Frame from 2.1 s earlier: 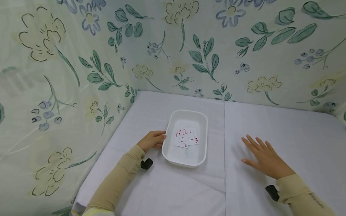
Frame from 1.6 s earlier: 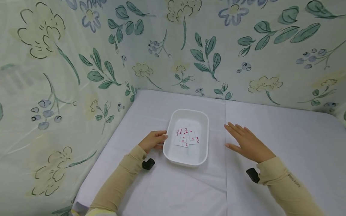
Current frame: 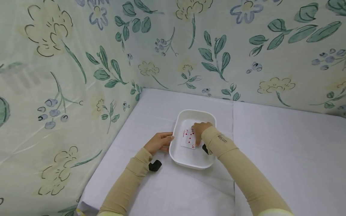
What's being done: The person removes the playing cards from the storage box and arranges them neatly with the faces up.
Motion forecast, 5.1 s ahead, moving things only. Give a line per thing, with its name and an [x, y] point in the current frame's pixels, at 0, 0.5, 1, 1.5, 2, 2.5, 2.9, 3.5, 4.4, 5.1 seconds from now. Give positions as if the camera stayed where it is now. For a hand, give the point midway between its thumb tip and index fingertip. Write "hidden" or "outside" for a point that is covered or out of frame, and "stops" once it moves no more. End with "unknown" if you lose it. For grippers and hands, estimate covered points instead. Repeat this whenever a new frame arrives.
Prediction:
two of diamonds playing card: [195, 136] [194, 136] [192, 135] [198, 128] [225, 131] [229, 145] stops
right hand: [197, 138] [197, 138] [196, 136] [200, 129] [227, 132] [230, 146] [227, 150] [227, 145] [210, 124] [192, 132]

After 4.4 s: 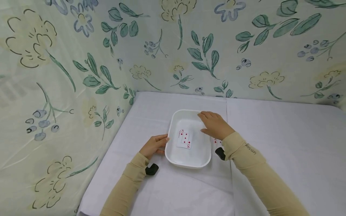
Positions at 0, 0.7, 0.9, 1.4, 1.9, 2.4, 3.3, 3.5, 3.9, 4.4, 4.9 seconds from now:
three of diamonds playing card: [184, 139] [184, 139] [184, 139] [183, 139] [183, 139] [183, 138] [185, 133] [190, 131] [205, 130] [228, 138] [237, 147]
right hand: [203, 123] [186, 132] [185, 134] [187, 139] [186, 140] [187, 139] [190, 134] [194, 132] [210, 131] [233, 139] [241, 148]

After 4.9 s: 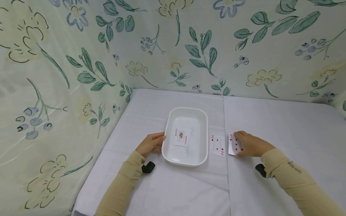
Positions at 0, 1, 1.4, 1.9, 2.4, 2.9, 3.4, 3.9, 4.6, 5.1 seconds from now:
right hand: [238, 146] [230, 140] [219, 132] [200, 126] [185, 127] [178, 132] [178, 136] stops

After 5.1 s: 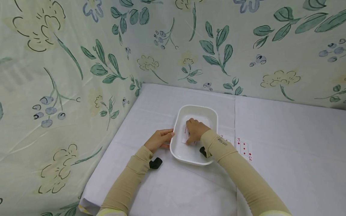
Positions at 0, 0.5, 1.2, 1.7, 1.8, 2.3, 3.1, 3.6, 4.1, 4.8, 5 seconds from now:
joker playing card: [187, 133] [188, 132] [197, 128] [218, 127] [224, 129] [249, 143] [261, 152] stops
right hand: [189, 135] [190, 134] [198, 128] [219, 128] [225, 130] [251, 144] [259, 154] [259, 154] [258, 145] [234, 129] [222, 126]

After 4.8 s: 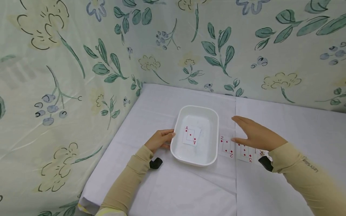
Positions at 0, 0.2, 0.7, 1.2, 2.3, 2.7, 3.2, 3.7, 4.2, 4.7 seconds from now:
ace of diamonds playing card: [190, 135] [190, 135] [190, 135] [190, 135] [189, 135] [189, 135] [188, 135] [188, 133] [197, 130] [216, 132]
right hand: [235, 130] [223, 127] [194, 124] [187, 130] [187, 134] [188, 135] [186, 134] [188, 132] [197, 130] [216, 132]

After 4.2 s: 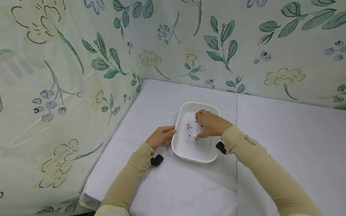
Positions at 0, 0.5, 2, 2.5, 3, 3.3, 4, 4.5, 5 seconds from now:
ace of diamonds playing card: [199, 127] [218, 129] [283, 156] [282, 157] stops
right hand: [199, 127] [218, 129] [281, 158] [280, 160] [275, 149] [260, 138] [212, 122] [191, 126] [190, 131]

